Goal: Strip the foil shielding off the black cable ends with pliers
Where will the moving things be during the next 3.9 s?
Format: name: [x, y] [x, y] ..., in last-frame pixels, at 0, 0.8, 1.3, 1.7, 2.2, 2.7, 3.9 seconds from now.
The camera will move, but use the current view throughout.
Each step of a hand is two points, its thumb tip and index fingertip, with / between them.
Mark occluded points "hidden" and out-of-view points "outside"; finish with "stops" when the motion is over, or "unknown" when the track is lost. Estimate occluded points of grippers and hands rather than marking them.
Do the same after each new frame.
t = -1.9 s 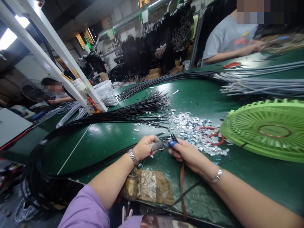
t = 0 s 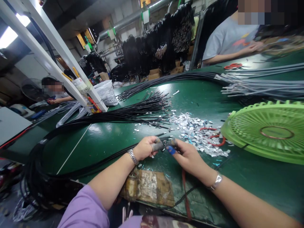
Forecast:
right hand: [169, 148]/[170, 152] [166, 143]/[168, 147] [164, 145]/[165, 146] [169, 147]/[168, 150] [165, 151]/[169, 151] [163, 147]/[167, 146] [161, 146]/[163, 149]

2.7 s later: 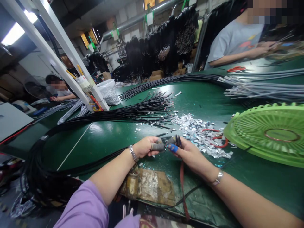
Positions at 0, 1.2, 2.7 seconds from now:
small black-tipped pliers: [179, 142] [172, 143] [177, 141]

